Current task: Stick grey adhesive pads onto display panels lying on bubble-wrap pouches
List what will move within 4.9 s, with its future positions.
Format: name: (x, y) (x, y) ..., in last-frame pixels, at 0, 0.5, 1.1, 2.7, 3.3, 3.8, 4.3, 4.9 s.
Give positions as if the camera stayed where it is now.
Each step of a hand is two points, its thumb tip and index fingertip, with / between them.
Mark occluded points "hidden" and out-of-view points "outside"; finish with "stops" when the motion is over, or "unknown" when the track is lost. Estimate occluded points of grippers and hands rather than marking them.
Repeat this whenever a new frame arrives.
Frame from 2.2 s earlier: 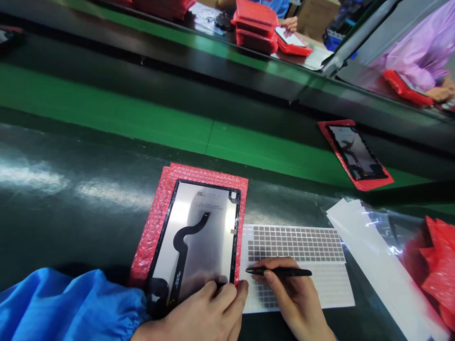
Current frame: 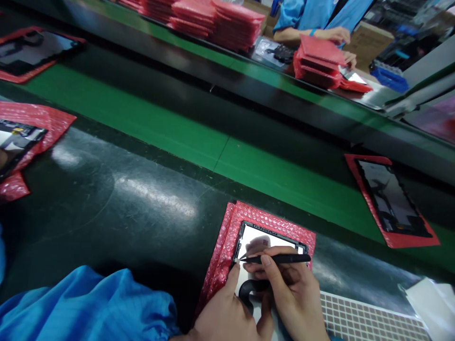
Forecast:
black tweezers: (276, 259) (284, 258) outside outside outside outside outside (363, 330)
display panel on red bubble-wrap pouch: (267, 282) (267, 282) outside (239, 142) stops
display panel on red bubble-wrap pouch: (391, 197) (391, 197) (391, 197) (322, 176) (297, 191) (307, 181) (240, 305) (249, 303)
left hand: (259, 315)/(262, 300) (255, 324)/(265, 296) (238, 275)/(226, 288) (344, 182)/(329, 177) (289, 194)/(278, 192) (321, 177)/(307, 170) (244, 301)/(219, 252) unknown
right hand: (261, 254)/(262, 254) (271, 253)/(268, 254) outside outside/(388, 332) outside outside outside/(385, 333) (353, 326)/(338, 316)

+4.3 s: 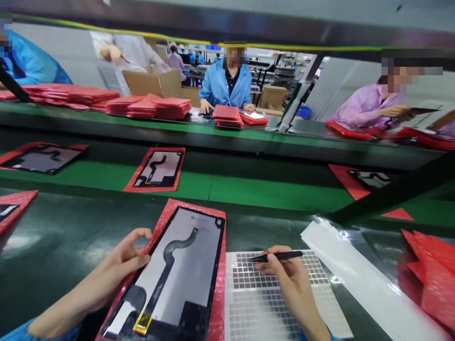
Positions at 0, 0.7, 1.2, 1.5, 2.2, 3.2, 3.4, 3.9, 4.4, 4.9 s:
black tweezers: (277, 256) (257, 257) (243, 243) (239, 243) (239, 244) (258, 302) (256, 300) (256, 296) (236, 254) (190, 225)
display panel on red bubble-wrap pouch: (173, 275) (180, 268) (185, 264) stops
right hand: (268, 252)/(266, 252) (247, 256)/(249, 259) (236, 240)/(240, 244) (231, 240)/(233, 243) (231, 244)/(232, 245) (248, 307)/(244, 295) (246, 305)/(242, 294) (246, 299)/(242, 295) (226, 255)/(224, 257) (180, 224)/(184, 228)

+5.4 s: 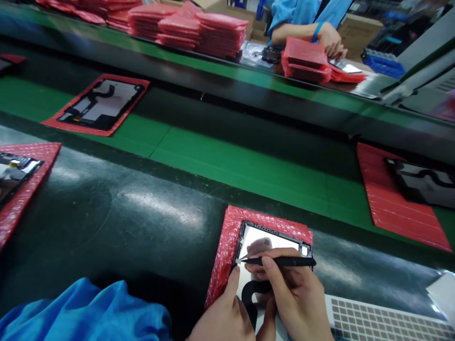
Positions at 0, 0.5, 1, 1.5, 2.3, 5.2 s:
black tweezers: (278, 261) (278, 261) (300, 268) (430, 324) (399, 316) (406, 330)
display panel on red bubble-wrap pouch: (270, 284) (270, 284) (270, 284) (283, 334) (282, 163) (201, 142)
display panel on red bubble-wrap pouch: (423, 185) (423, 185) (423, 185) (423, 185) (423, 185) (295, 165)
left hand: (257, 316)/(267, 303) (258, 307)/(265, 305) (256, 320)/(247, 298) (253, 286)/(244, 280) (290, 157)/(282, 146) (282, 163)/(272, 160)
right hand: (263, 255)/(261, 257) (262, 256)/(259, 257) (290, 263)/(285, 261) (411, 309)/(394, 304) (400, 312)/(375, 298) (417, 335)/(365, 303)

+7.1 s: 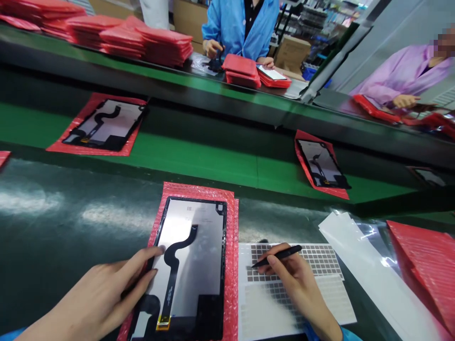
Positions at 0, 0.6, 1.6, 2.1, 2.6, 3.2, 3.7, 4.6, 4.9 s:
black tweezers: (277, 256) (249, 225) (251, 226) (282, 284) (275, 310) (274, 304) (255, 253) (187, 210) (189, 210)
right hand: (269, 254)/(267, 258) (241, 223)/(241, 227) (244, 225)/(243, 225) (270, 285)/(268, 275) (263, 313)/(259, 301) (262, 305)/(258, 299) (243, 251)/(241, 252) (174, 207)/(181, 212) (177, 209)/(182, 214)

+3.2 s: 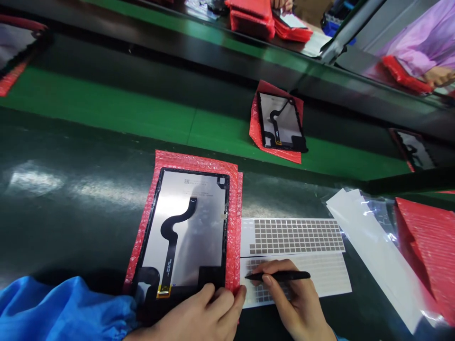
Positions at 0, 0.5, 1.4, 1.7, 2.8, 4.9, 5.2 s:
black tweezers: (279, 276) (266, 230) (186, 182) (188, 183) (190, 180) hidden (310, 223)
display panel on red bubble-wrap pouch: (282, 121) (282, 121) (282, 121) (282, 121) (282, 121) (185, 100) (179, 148)
right hand: (265, 276)/(262, 271) (251, 227)/(248, 228) (170, 179)/(180, 185) stops

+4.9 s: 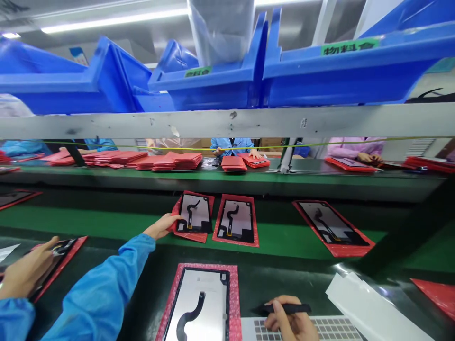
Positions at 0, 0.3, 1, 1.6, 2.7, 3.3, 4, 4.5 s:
black tweezers: hidden (285, 307) (278, 329) (275, 336) (239, 289) (240, 290) (242, 283) outside
display panel on red bubble-wrap pouch: (195, 213) (187, 251) outside stops
left hand: (187, 212)/(187, 214) (170, 259)/(170, 251) outside/(137, 334) outside outside/(229, 340) outside/(226, 333) outside/(223, 333) outside

